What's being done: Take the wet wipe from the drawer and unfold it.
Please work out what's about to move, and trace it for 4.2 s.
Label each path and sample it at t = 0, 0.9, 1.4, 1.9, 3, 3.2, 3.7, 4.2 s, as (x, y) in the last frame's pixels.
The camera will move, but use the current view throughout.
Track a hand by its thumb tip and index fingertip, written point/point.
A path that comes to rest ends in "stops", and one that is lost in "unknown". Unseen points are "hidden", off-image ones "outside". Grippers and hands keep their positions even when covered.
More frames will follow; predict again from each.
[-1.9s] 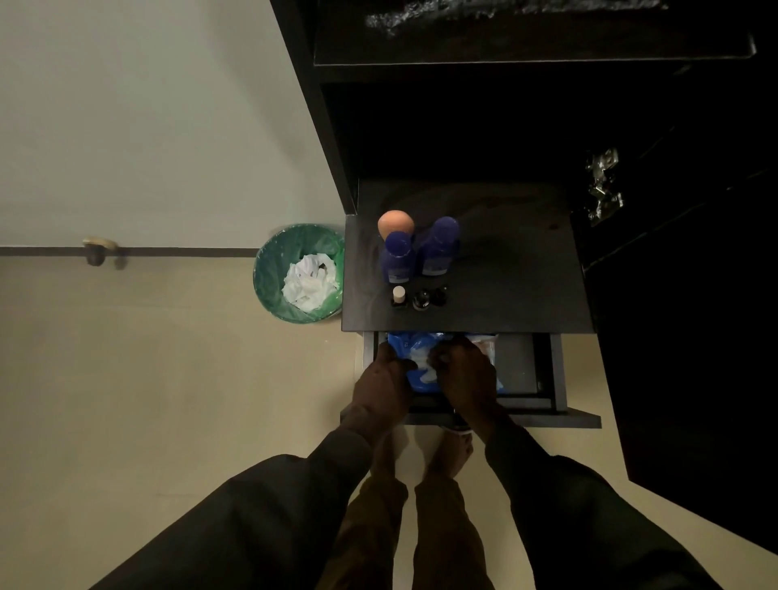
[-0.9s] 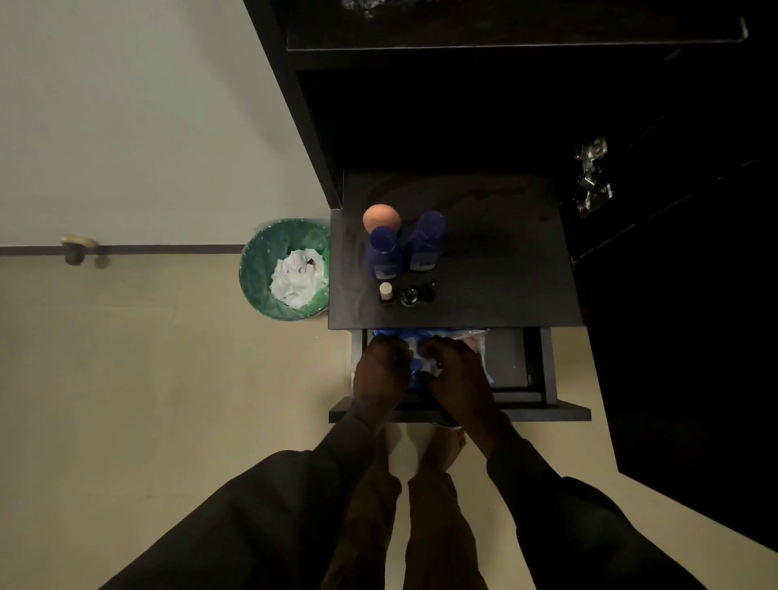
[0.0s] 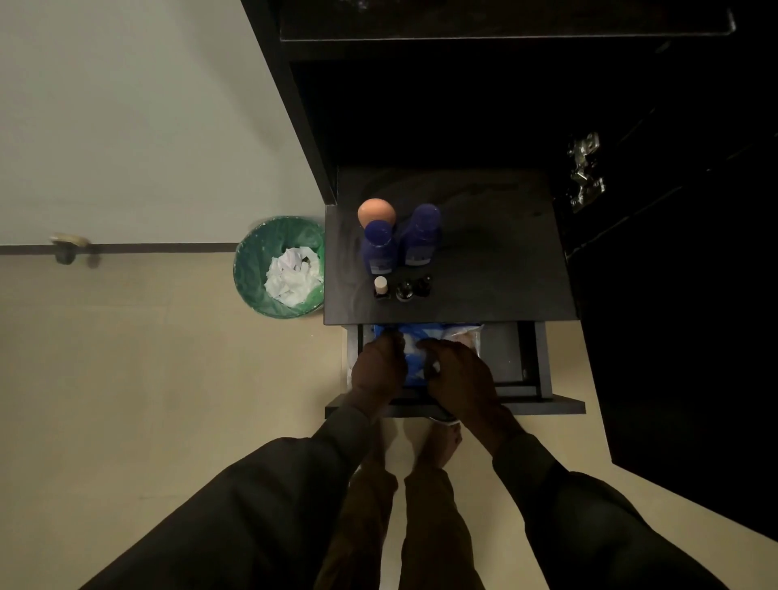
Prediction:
left hand: (400, 350)/(398, 339) (403, 362)/(408, 353) (415, 354)/(418, 351) (414, 345)/(415, 343) (415, 353)/(415, 346) (407, 352)/(408, 344) (389, 342)/(391, 341) (399, 339)/(401, 340)
right hand: (420, 371)/(419, 344) (420, 344)/(421, 338) (433, 353)/(439, 346) (421, 349)/(426, 348) (425, 345)/(433, 349) (420, 351)/(427, 348) (429, 354)/(436, 350) (435, 355)/(440, 351)

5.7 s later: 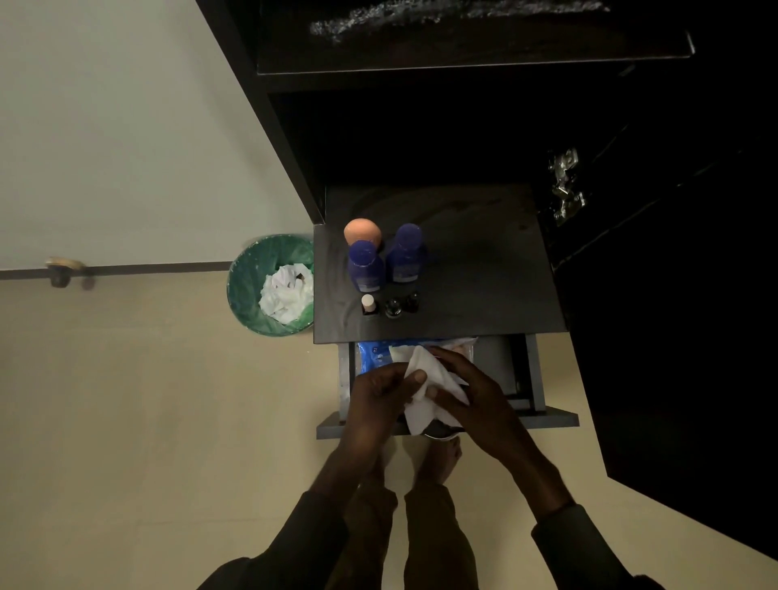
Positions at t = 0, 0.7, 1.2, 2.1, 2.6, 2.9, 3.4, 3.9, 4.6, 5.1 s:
white wet wipe: (433, 389) (432, 394) (440, 397) (442, 395) (427, 368) (427, 369) (430, 375) (429, 379) (483, 369) (533, 354)
white wet wipe: hidden hidden hidden hidden hidden hidden hidden hidden (402, 379) (390, 395)
left hand: (416, 378)/(423, 371) (394, 362)/(401, 359) (418, 377)/(412, 358) (418, 374)/(423, 370) (412, 369)/(419, 369) (413, 368)/(424, 372) (418, 375)/(426, 373) (418, 377)/(424, 372) (363, 369)/(373, 361) (349, 375)/(364, 369)
right hand: (428, 389)/(434, 352) (466, 370)/(455, 370) (463, 365)/(444, 370) (449, 360)/(457, 344) (421, 390)/(442, 357) (425, 385)/(438, 358) (434, 386)/(438, 368) (445, 381)/(440, 373) (532, 375)/(520, 359) (570, 336)/(567, 319)

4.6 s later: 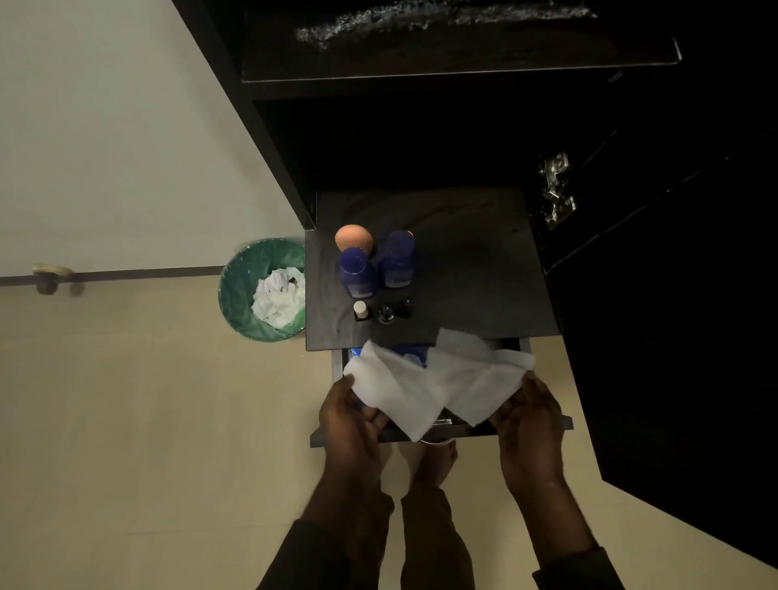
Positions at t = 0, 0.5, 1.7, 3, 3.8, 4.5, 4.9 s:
white wet wipe: (477, 375) (527, 360) (481, 298) stops
white wet wipe: (395, 387) (383, 403) (433, 405) (424, 380) (401, 363) (388, 373) (392, 369)
left hand: (355, 378)/(366, 368) (341, 383)/(356, 377) (420, 422)/(414, 378) (380, 385)/(386, 369) (396, 395)/(378, 356) (400, 397)/(395, 390) (424, 399)/(401, 372)
right hand: (525, 381)/(513, 364) (563, 342)/(560, 324) (458, 403)/(452, 384) (425, 384)/(438, 361) (402, 368)/(416, 359) (384, 384)/(394, 356) (391, 381)/(401, 362)

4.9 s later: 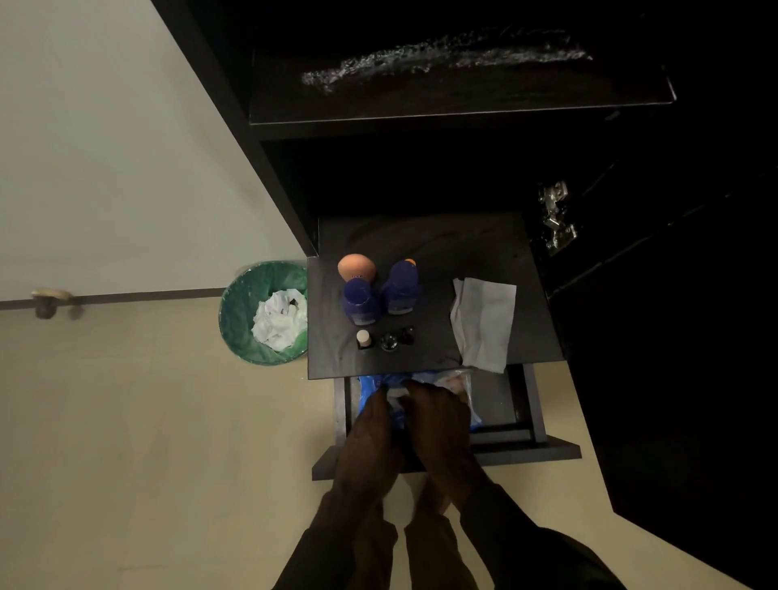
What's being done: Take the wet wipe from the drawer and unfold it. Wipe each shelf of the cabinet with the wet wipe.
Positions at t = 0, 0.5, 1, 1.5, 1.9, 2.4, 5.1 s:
white wet wipe: (484, 322) (484, 322) (484, 322) (505, 327) (539, 310) (545, 299) hidden
black wooden drawer: (444, 434) (444, 434) (445, 433) (436, 411) (432, 387) (430, 375) hidden
right hand: (395, 407)/(405, 387) (418, 396)/(421, 388) (487, 363)/(495, 369) (535, 328)/(524, 323) (594, 317)/(561, 293) (605, 304)/(544, 294) unknown

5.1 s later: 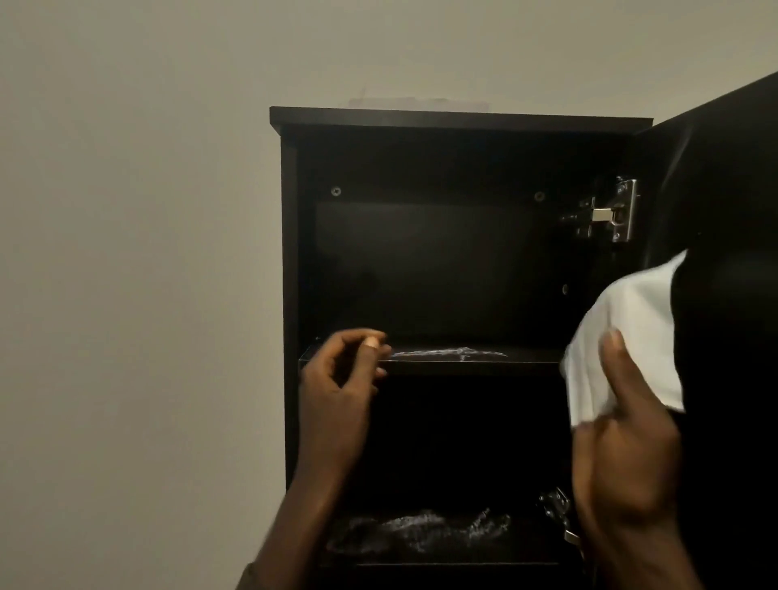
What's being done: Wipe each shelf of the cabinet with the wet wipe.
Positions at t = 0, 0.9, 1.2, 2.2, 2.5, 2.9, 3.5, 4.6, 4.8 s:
white wet wipe: hidden (465, 345) (426, 347) (403, 308) (540, 303) (496, 334) (329, 339) (314, 343) (316, 349)

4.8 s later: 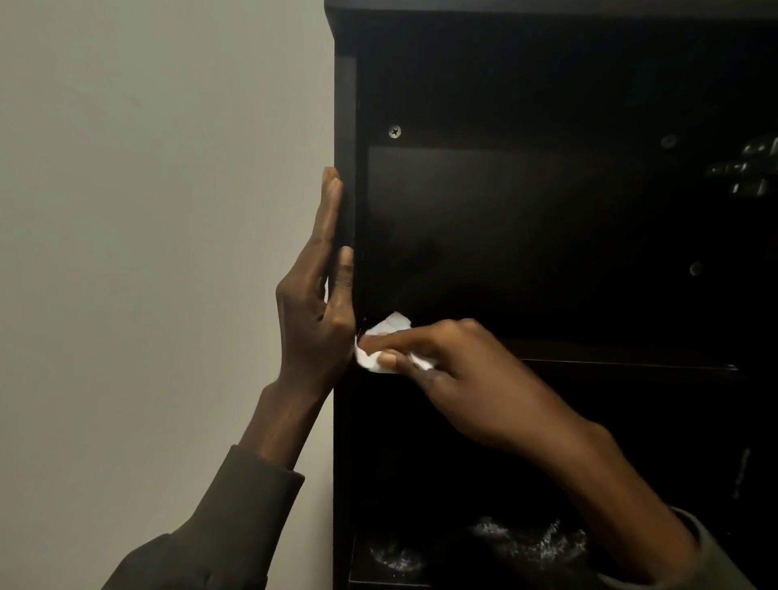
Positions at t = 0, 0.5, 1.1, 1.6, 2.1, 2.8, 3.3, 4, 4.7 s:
white wet wipe: (387, 341) (650, 331) (590, 322) (428, 316) (474, 396) (486, 328) (642, 181) (385, 318) (611, 467)
left hand: (343, 246)/(327, 188) (345, 246)/(323, 191) (353, 248)/(331, 190) (353, 249)/(331, 191) (347, 248)/(325, 189) (352, 250)/(332, 186) (357, 245)/(337, 180) (352, 245)/(335, 179) (346, 384)/(325, 328)
right hand: (379, 357)/(354, 344) (689, 265)/(671, 284) (577, 335)/(574, 335) (386, 340)/(388, 339) (515, 420)/(486, 372) (516, 342)/(475, 313) (599, 207)/(638, 178) (411, 324)/(369, 292) (645, 519)/(596, 444)

